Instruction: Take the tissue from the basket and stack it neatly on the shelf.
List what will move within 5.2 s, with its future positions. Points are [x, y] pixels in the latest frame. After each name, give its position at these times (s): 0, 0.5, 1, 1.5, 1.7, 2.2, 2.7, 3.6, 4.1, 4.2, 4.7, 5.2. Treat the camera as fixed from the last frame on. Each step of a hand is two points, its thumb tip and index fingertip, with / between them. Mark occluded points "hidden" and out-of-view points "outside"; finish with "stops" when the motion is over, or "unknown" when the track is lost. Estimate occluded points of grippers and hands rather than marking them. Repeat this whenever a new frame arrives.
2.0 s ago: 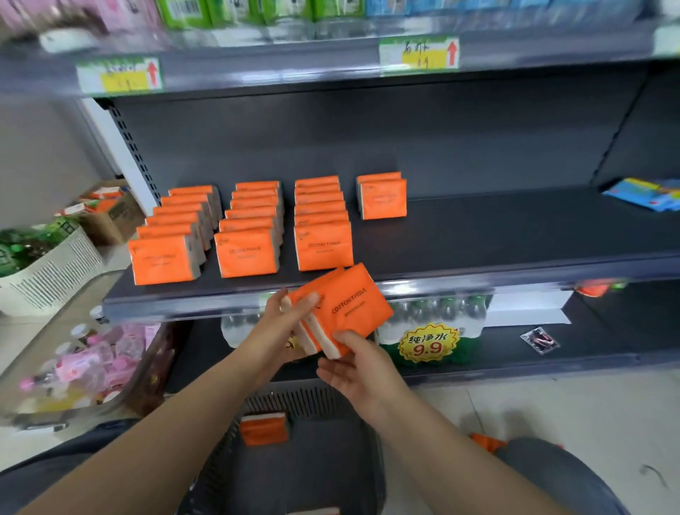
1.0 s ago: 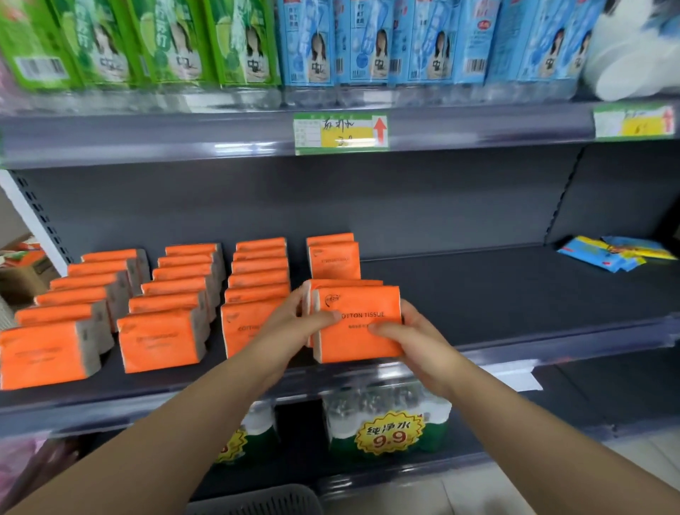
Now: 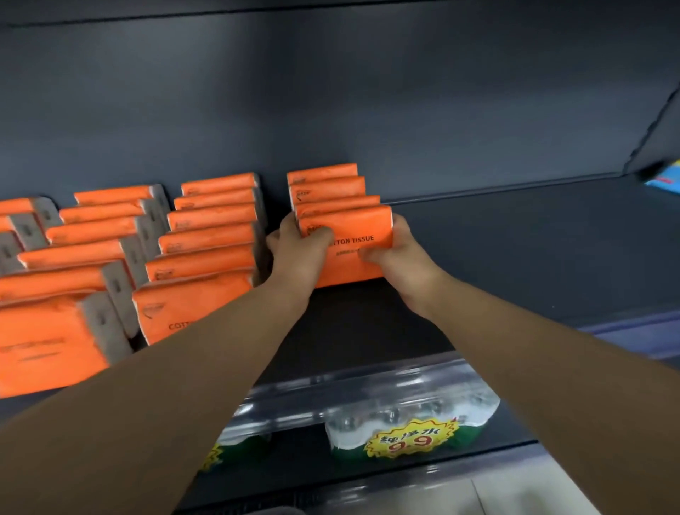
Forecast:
left hand: [332, 227]/[314, 209] [329, 231]/[313, 215] [328, 232]/[310, 215] [326, 232]/[302, 171] [294, 232]/[291, 157] [204, 318]/[180, 197] outside/[38, 390] outside outside outside outside outside
right hand: [361, 253]/[368, 215] [354, 251]/[366, 216] [359, 239]/[365, 223] [366, 217]/[381, 171] [354, 214]/[369, 154] [244, 303]/[246, 193] outside/[120, 374] outside outside outside outside outside

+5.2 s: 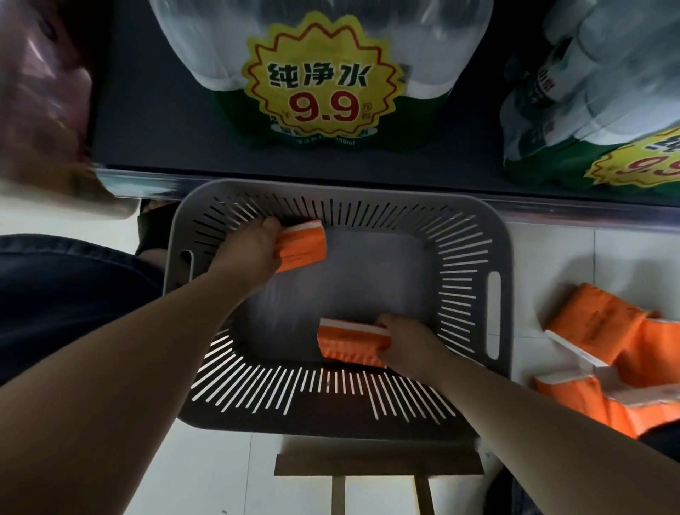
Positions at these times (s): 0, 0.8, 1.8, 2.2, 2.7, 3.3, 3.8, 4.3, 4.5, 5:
orange tissue pack: [353, 343] [336, 337] [678, 252] hidden hidden hidden outside outside outside outside
left hand: [272, 255]/[272, 232] [279, 238]/[287, 214] unknown

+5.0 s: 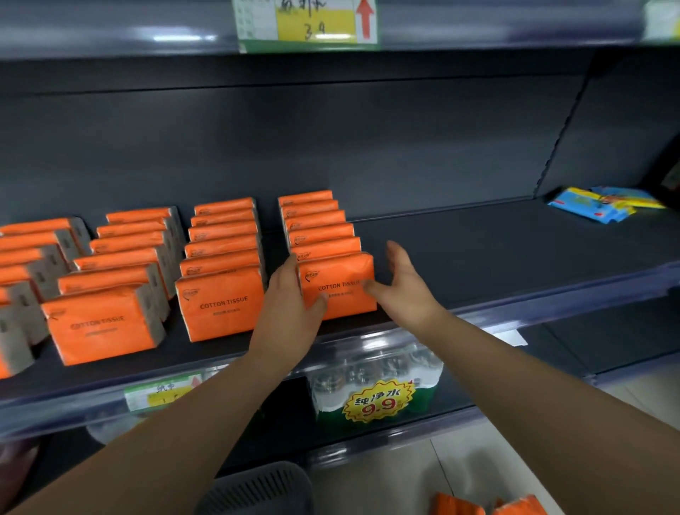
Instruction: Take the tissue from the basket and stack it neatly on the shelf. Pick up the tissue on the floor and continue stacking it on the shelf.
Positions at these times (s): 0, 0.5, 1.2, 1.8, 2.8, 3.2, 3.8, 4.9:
orange tissue pack: [457, 505] [457, 505] [457, 505] outside outside outside [456, 446] [418, 299]
orange tissue pack: hidden outside outside outside outside outside [518, 496] [505, 332]
left hand: [327, 292]/[314, 253] [405, 348]/[397, 290] [491, 505]/[494, 448] outside/[483, 495] outside outside/[446, 501] [459, 432]/[446, 422] [453, 313]/[416, 276]
right hand: [359, 279]/[388, 239] [454, 346]/[461, 287] outside/[571, 471] outside outside outside [513, 483]/[509, 461] [494, 316]/[504, 288]

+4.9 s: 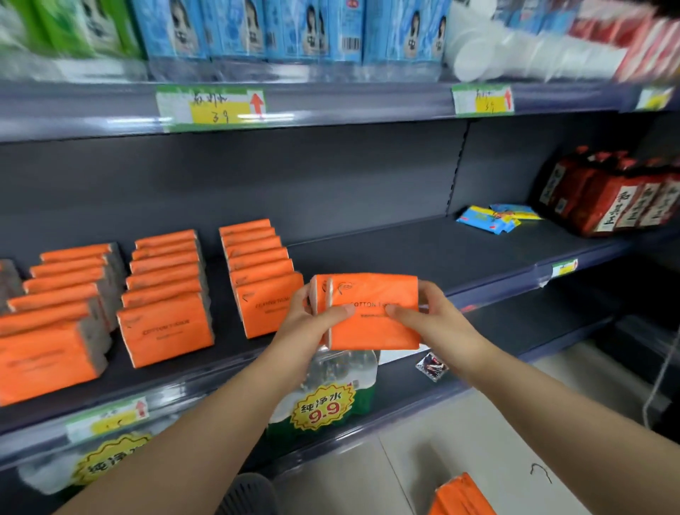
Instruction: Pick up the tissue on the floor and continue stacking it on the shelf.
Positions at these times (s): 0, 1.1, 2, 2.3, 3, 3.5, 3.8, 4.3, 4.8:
orange tissue pack: [321, 297] [329, 211] [315, 211] stops
orange tissue pack: [372, 311] [343, 233] [323, 231] stops
left hand: [355, 307]/[330, 282] [330, 237]/[323, 227] [312, 236]/[304, 228] [309, 237]/[307, 229] [310, 228]/[304, 225] [323, 230]/[309, 210] [360, 242]/[353, 213] [434, 315]/[433, 278] [477, 436]/[480, 391]
right hand: [385, 306]/[396, 285] [358, 239]/[353, 225] [335, 236]/[331, 224] [335, 241]/[329, 226] [339, 236]/[348, 223] [365, 242]/[369, 218] [389, 255]/[392, 225] [477, 316]/[476, 281] [531, 450]/[529, 405]

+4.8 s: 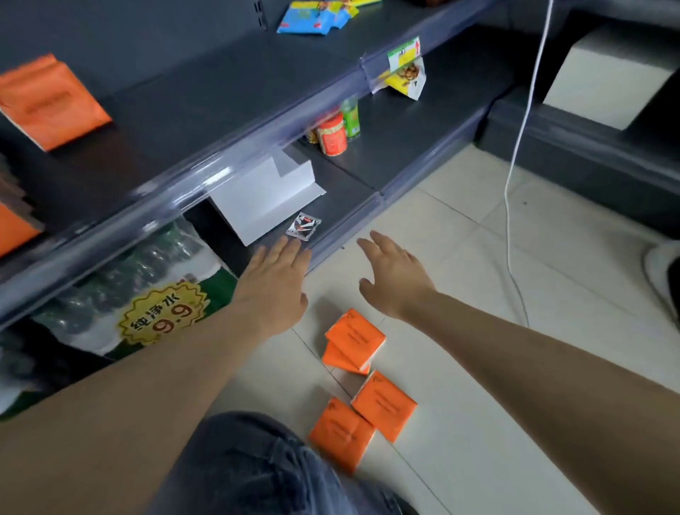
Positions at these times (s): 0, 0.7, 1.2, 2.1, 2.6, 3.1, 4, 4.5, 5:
orange tissue pack: [356, 338] [356, 338] [366, 341] [345, 350] [314, 304] [221, 250] outside [0, 91] [23, 89]
orange tissue pack: [385, 405] [385, 405] [380, 398] [376, 403] [333, 346] [256, 288] [58, 180] [55, 129] [66, 126]
left hand: [306, 286]/[307, 239] [337, 332]/[347, 293] [349, 339]/[370, 313] [331, 341]/[334, 324] [304, 316]/[298, 294] [215, 263]/[211, 250] [6, 169]/[13, 151] outside/[7, 100] [36, 117]/[14, 98]
right hand: [364, 278]/[361, 234] [394, 368]/[403, 333] [390, 418]/[400, 385] [402, 410]/[396, 396] [352, 349]/[347, 332] [279, 282]/[266, 255] [96, 166]/[104, 119] [91, 124]/[85, 98] [83, 114]/[78, 88]

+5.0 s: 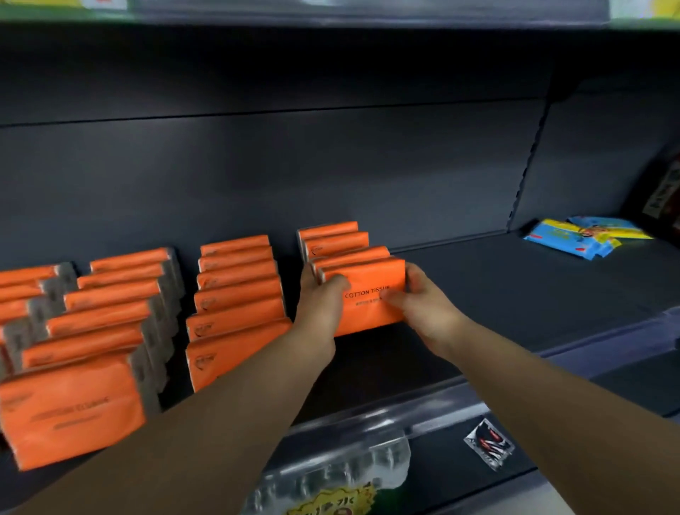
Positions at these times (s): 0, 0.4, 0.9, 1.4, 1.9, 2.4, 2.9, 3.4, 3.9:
orange tissue pack: [364, 296] [356, 286] [354, 286] [354, 286] [363, 287] [363, 291] [363, 291] [363, 291] hidden
left hand: [349, 285]/[333, 258] [339, 273]/[326, 252] [334, 268]/[321, 256] [342, 274]/[326, 266] [350, 258]/[321, 249] [410, 292]/[383, 243] [541, 468]/[525, 383] outside outside
right hand: [381, 290]/[383, 265] [371, 283]/[371, 259] [371, 280]/[369, 262] [372, 280]/[371, 272] [379, 260]/[396, 242] [419, 290]/[436, 252] [557, 471]/[564, 407] outside outside

